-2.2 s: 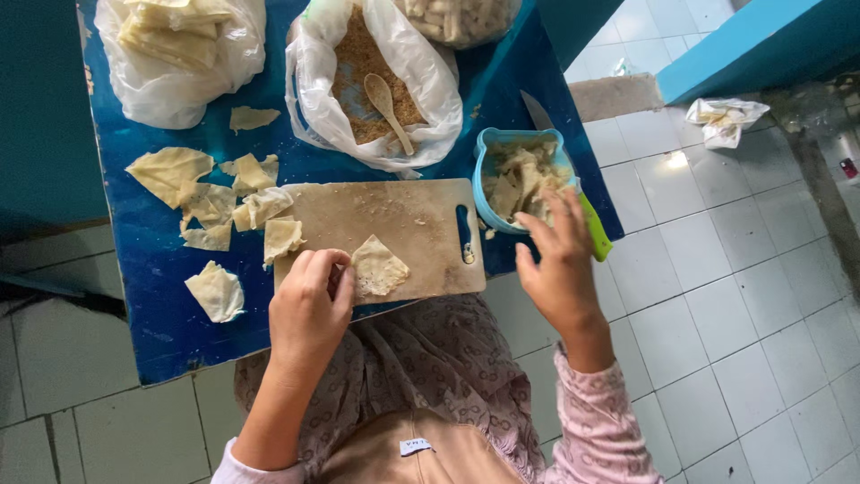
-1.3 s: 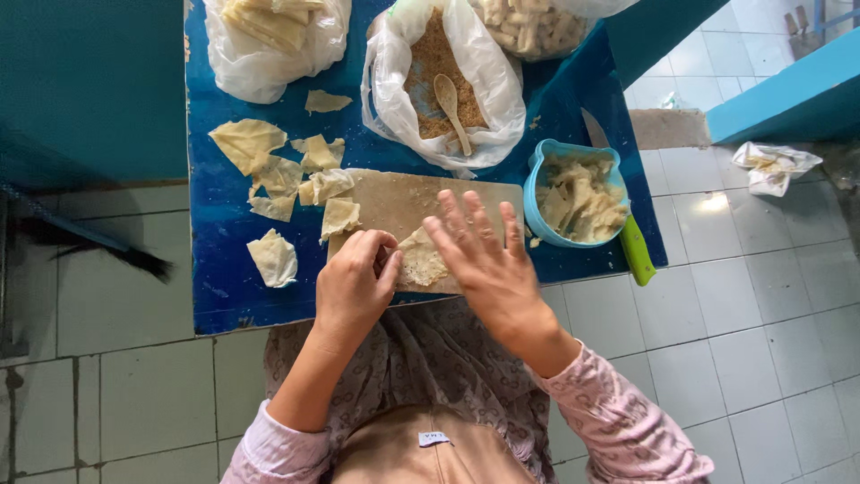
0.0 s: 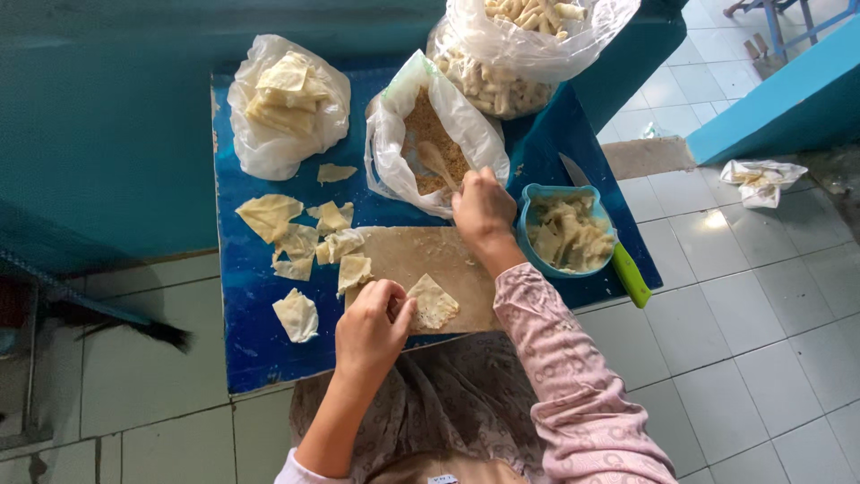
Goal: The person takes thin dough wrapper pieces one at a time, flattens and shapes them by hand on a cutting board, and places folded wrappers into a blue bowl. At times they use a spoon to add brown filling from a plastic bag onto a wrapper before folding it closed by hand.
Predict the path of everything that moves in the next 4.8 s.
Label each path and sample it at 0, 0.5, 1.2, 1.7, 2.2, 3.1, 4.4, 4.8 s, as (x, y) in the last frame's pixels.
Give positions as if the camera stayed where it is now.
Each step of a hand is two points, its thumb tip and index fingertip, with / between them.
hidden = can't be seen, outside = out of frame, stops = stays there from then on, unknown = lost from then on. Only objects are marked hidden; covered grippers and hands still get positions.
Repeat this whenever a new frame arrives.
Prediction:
small plastic spoon: (437, 164) (421, 151) (459, 244) (434, 302) (447, 192) (420, 139) stops
square dough wrapper: (431, 302) (431, 302) (431, 302) (431, 302) (426, 292) (414, 282) stops
left hand: (412, 302)/(399, 300) (407, 292)/(397, 294) (406, 306)/(393, 305) (400, 303)/(396, 296) (411, 300)/(411, 295) (412, 298)/(399, 276) (400, 314)/(402, 300) (404, 295)/(401, 287)
right hand: (454, 194)/(463, 193) (441, 153)/(434, 148) (512, 247)/(501, 240) (477, 345)/(465, 326) (466, 228)/(469, 222) (424, 294)/(429, 283) (421, 311)/(424, 297) (420, 292)/(422, 286)

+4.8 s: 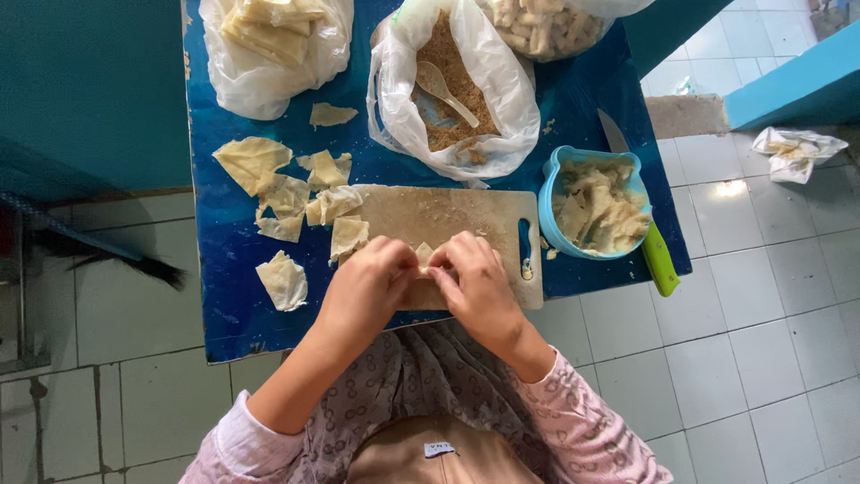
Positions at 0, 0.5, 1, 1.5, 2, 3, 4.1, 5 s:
square dough wrapper: (423, 261) (424, 268) (426, 243) (427, 216) hidden hidden hidden hidden
large yellowish dough wrapper: (251, 163) (251, 163) (251, 163) (251, 163) (251, 163) (328, 157) (448, 274) (434, 262)
left hand: (414, 273)/(410, 264) (411, 304)/(413, 278) (406, 260)/(426, 202) (280, 254)/(235, 210) (258, 242)/(227, 212) (237, 168)/(199, 136) (430, 259)/(426, 251) (425, 296)/(426, 272)
right hand: (432, 270)/(435, 264) (438, 305)/(431, 273) (450, 253)/(439, 202) (444, 212)/(446, 208) outside (338, 137)/(333, 136) (519, 259)/(521, 252) (489, 258)/(450, 218)

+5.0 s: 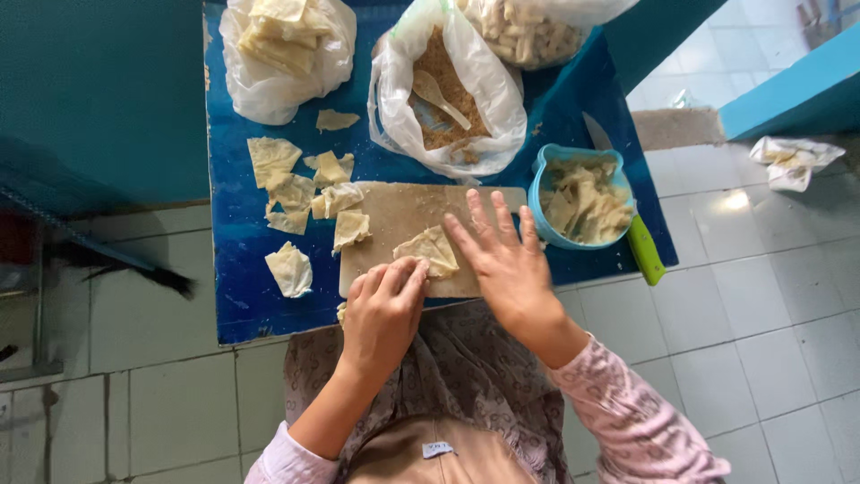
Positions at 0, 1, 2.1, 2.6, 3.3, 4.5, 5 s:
small plastic spoon: (438, 97) (438, 97) (442, 97) (434, 117) (456, 177) (425, 247) (458, 144)
large yellowish dough wrapper: (429, 251) (419, 249) (406, 253) stops
left hand: (420, 284)/(421, 262) (400, 242)/(396, 227) (387, 259)/(375, 234) (388, 261)/(374, 234) (386, 261)/(372, 235) (383, 261)/(372, 234) (394, 260)/(389, 249)
right hand: (482, 252)/(444, 213) (542, 284)/(530, 254) (469, 96)/(466, 98) (460, 107)/(456, 107) (496, 182)/(491, 179) (461, 256)/(458, 251) (497, 154)/(491, 151)

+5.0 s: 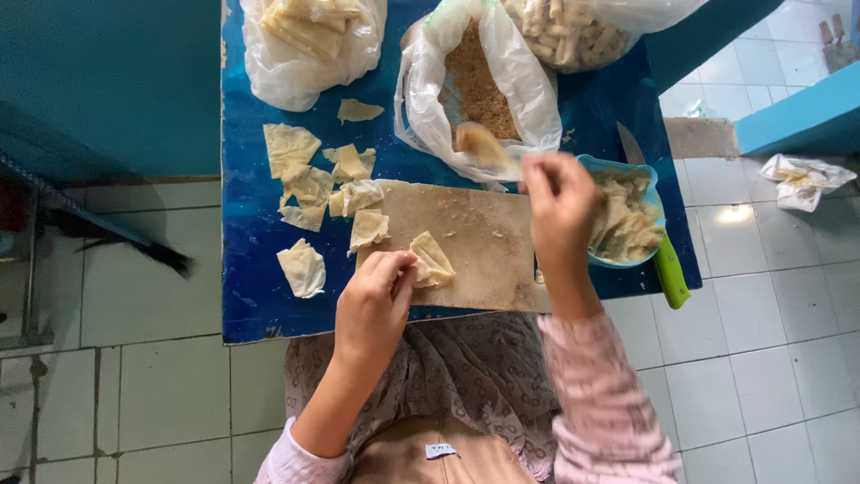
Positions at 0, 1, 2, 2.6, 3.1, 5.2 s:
small plastic spoon: (486, 151) (480, 73) stops
left hand: (412, 270)/(407, 258) (414, 271)/(409, 254) (420, 266)/(411, 256) (417, 275)/(407, 272) (411, 289)/(408, 277) (255, 230)/(230, 199)
right hand: (528, 166)/(521, 161) (429, 273)/(433, 262) (432, 275)/(437, 268) (432, 277)/(435, 273) (432, 285)/(433, 275) unknown

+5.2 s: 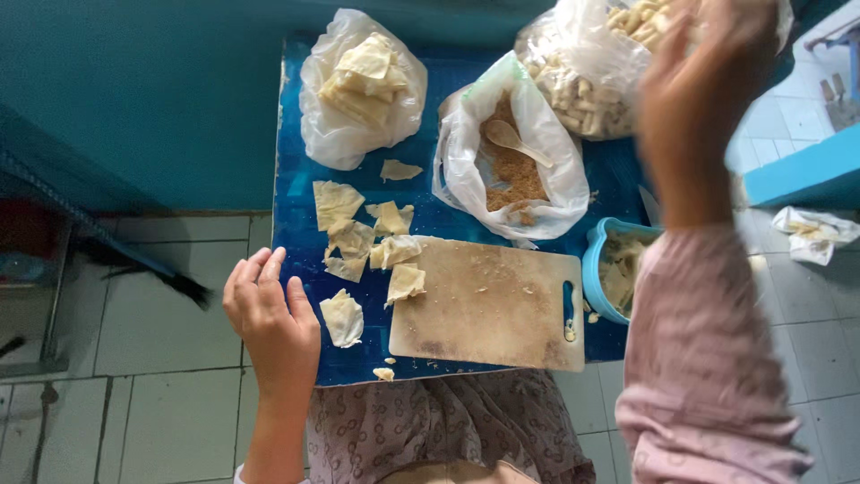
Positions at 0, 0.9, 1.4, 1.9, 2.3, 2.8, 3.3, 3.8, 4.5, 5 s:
whitish dough wrapper: (341, 319) (408, 313) (425, 336) (458, 347) (459, 333) (467, 307) (443, 309) (458, 301) (459, 316) (459, 316)
torn dough wrapper piece: (336, 202) (336, 202) (336, 202) (336, 202) (336, 202) (336, 202) (336, 202) (336, 202) (346, 211) (346, 216)
crumpled dough wrapper scrap: (395, 251) (395, 251) (395, 251) (395, 251) (395, 251) (395, 251) (395, 251) (395, 251) (383, 240) (384, 237)
left hand: (298, 281)/(279, 252) (386, 315)/(409, 299) (419, 321)/(425, 320) (451, 351)/(450, 322) (447, 323)/(452, 299) (454, 291)/(446, 273) (420, 322)/(413, 309) (326, 221)/(322, 202) (338, 207)/(333, 197) (343, 208)/(340, 194)

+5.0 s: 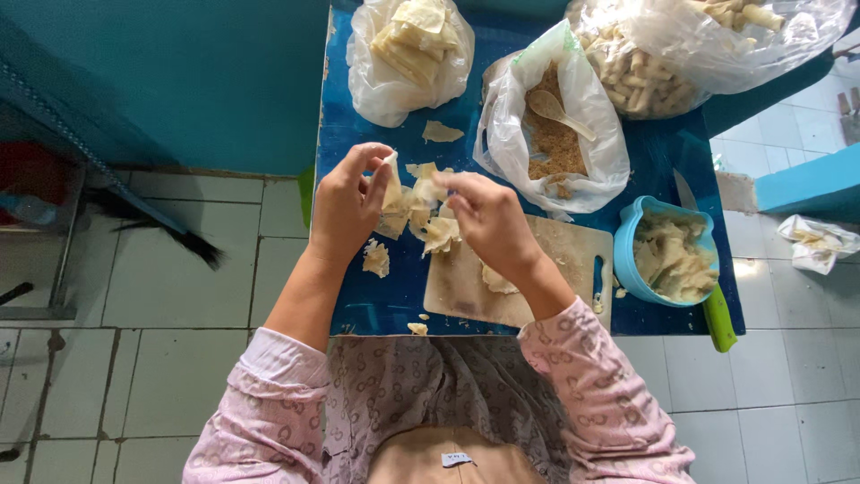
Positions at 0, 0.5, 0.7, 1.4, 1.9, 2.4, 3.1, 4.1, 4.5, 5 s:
small folded dough wrapper: (441, 234) (454, 216) (474, 260) (492, 349) (525, 281) (488, 281) (538, 272) (473, 315) (460, 350) (472, 284)
torn dough wrapper piece: (390, 175) (358, 191) (369, 195) stops
left hand: (389, 166)/(387, 152) (436, 204)/(433, 181) (459, 256)/(466, 235) (476, 332)/(475, 324) (499, 270)/(492, 262) (473, 277)/(468, 260) (461, 291)/(461, 285) (463, 313)/(462, 308) (369, 259)/(370, 246) (457, 293)/(451, 266)
right hand: (449, 207)/(438, 192) (475, 207)/(469, 215) (495, 239)/(482, 249) (505, 347)/(500, 340) (548, 282)/(556, 254) (505, 265)/(503, 257) (547, 293)/(554, 286) (481, 320)/(475, 310) (470, 339)/(463, 335) (481, 305)/(474, 259)

